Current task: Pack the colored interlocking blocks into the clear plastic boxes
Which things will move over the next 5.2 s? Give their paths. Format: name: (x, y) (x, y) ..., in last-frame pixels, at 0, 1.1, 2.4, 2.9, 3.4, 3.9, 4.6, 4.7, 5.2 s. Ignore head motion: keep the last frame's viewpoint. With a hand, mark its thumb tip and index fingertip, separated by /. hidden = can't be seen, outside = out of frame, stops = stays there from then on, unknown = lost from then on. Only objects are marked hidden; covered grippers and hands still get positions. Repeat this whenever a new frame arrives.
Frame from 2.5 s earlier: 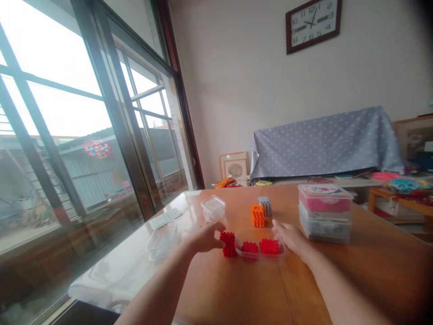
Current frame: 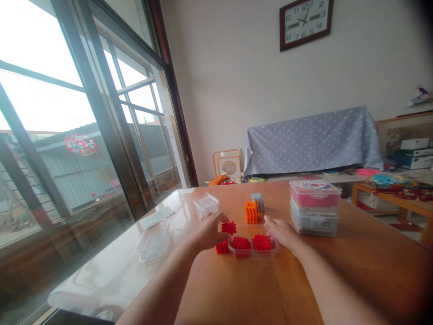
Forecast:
red interlocking block: (229, 227) (264, 241) (264, 241) (264, 241) hidden hidden hidden hidden hidden
red interlocking block: (223, 244) (223, 244) (246, 240) (249, 244) (264, 240) (266, 240) (263, 241) stops
red interlocking block: hidden hidden hidden hidden (222, 237) (222, 237) (222, 237) (221, 236) (239, 232)
left hand: (226, 237)/(228, 224) (220, 235)/(223, 226) (241, 239)/(247, 235) (249, 241)/(248, 250) (260, 243)/(261, 253) (265, 244)/(267, 253) (220, 247)/(225, 232) (219, 246)/(224, 232) (240, 241)/(242, 232)
right hand: (265, 216)/(264, 229) (261, 232)/(260, 222) (261, 228)/(261, 228) (263, 236)/(259, 225) (261, 224)/(261, 227) (262, 219)/(262, 227) stops

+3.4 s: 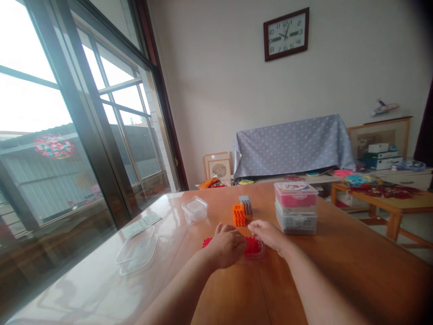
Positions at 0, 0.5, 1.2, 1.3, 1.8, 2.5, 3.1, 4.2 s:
red interlocking block: (207, 242) (207, 242) (209, 242) (208, 241) (226, 236) (233, 242) stops
left hand: (246, 246)/(247, 256) (251, 246)/(253, 255) (207, 252)/(213, 236) (206, 251)/(212, 237) (227, 245)/(229, 235) (229, 243)/(228, 254) (227, 244)/(223, 254) (205, 252)/(210, 238)

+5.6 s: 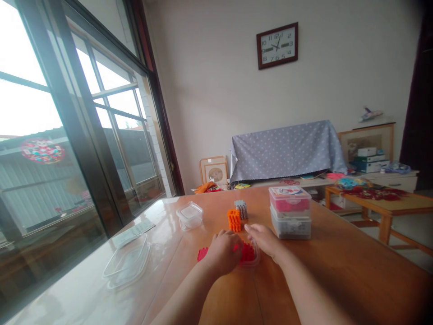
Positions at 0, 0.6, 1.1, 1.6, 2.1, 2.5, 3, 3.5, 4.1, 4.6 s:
red interlocking block: (202, 254) (202, 254) (202, 254) (202, 254) (202, 254) (201, 254) (216, 242) (225, 249) stops
left hand: (238, 251)/(243, 251) (229, 243)/(237, 241) (237, 250)/(237, 259) (244, 246)/(237, 261) (203, 248)/(208, 239) (199, 265)/(204, 247) (214, 251)/(216, 240) (220, 252)/(227, 253) (219, 252)/(224, 257) (199, 258)/(203, 244)
right hand: (245, 225)/(246, 236) (243, 234)/(243, 231) (246, 237)/(244, 231) (248, 238)/(243, 234) (246, 232)/(247, 239) stops

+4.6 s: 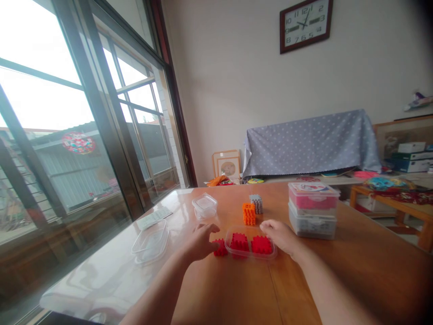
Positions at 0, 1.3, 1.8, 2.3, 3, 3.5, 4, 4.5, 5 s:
red interlocking block: (220, 244) (259, 240) (262, 243) stops
red interlocking block: hidden (221, 246) (221, 246) (217, 245) (239, 239) stops
left hand: (215, 246)/(219, 233) (256, 244)/(258, 234) (219, 244)/(222, 233) (214, 251)/(216, 240) (236, 243)/(241, 240) (237, 240)/(241, 237) (221, 235)/(222, 234) (218, 236)/(220, 236) (210, 239)/(212, 237)
right hand: (261, 226)/(260, 230) (261, 223)/(261, 229) (261, 222)/(260, 227) (261, 222)/(260, 228) (261, 223)/(260, 229) (262, 227)/(260, 225) (261, 240)/(260, 215) (259, 228)/(262, 218) (270, 222)/(269, 226)

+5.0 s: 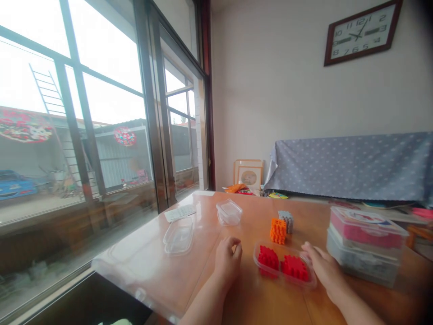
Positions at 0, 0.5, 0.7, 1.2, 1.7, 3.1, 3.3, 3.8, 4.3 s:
clear plastic lid: (179, 235) (179, 235) (179, 235) (179, 235) (179, 235) (182, 237) (176, 236) (203, 216) (281, 246)
left hand: (238, 246)/(240, 244) (236, 247)/(238, 246) (236, 247)/(238, 246) (218, 237)/(218, 233) (195, 242)/(191, 248) (190, 246)/(190, 247) (186, 242)/(185, 246) (208, 234)/(210, 234) (261, 259)/(266, 266)

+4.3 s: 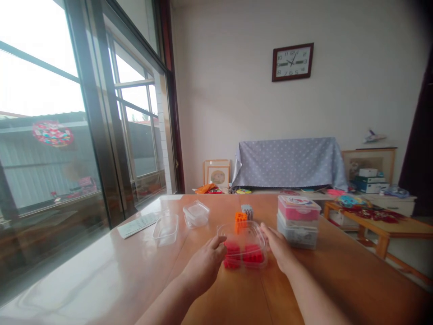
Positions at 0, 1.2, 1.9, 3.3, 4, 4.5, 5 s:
clear plastic box: (244, 258) (244, 258) (244, 258) (247, 253) (302, 262) (308, 255) (304, 245)
clear plastic lid: (242, 239) (242, 248) (241, 248) (249, 247) (308, 256) (314, 249) (308, 240)
red interlocking block: (253, 252) (253, 252) (253, 252) (256, 247) (315, 257) (319, 250) (314, 243)
red interlocking block: (232, 249) (232, 249) (232, 249) (235, 246) (288, 252) (293, 246) (289, 239)
left hand: (224, 256)/(229, 262) (221, 243)/(219, 246) (222, 247)/(218, 248) (229, 246)/(223, 250) (283, 251)/(276, 254) (290, 243)/(282, 248) (286, 235)/(280, 239)
right hand: (262, 225)/(257, 230) (257, 237)/(254, 238) (257, 239)/(253, 240) (261, 227)/(267, 238) (327, 248)/(325, 259) (328, 246)/(328, 254) unknown

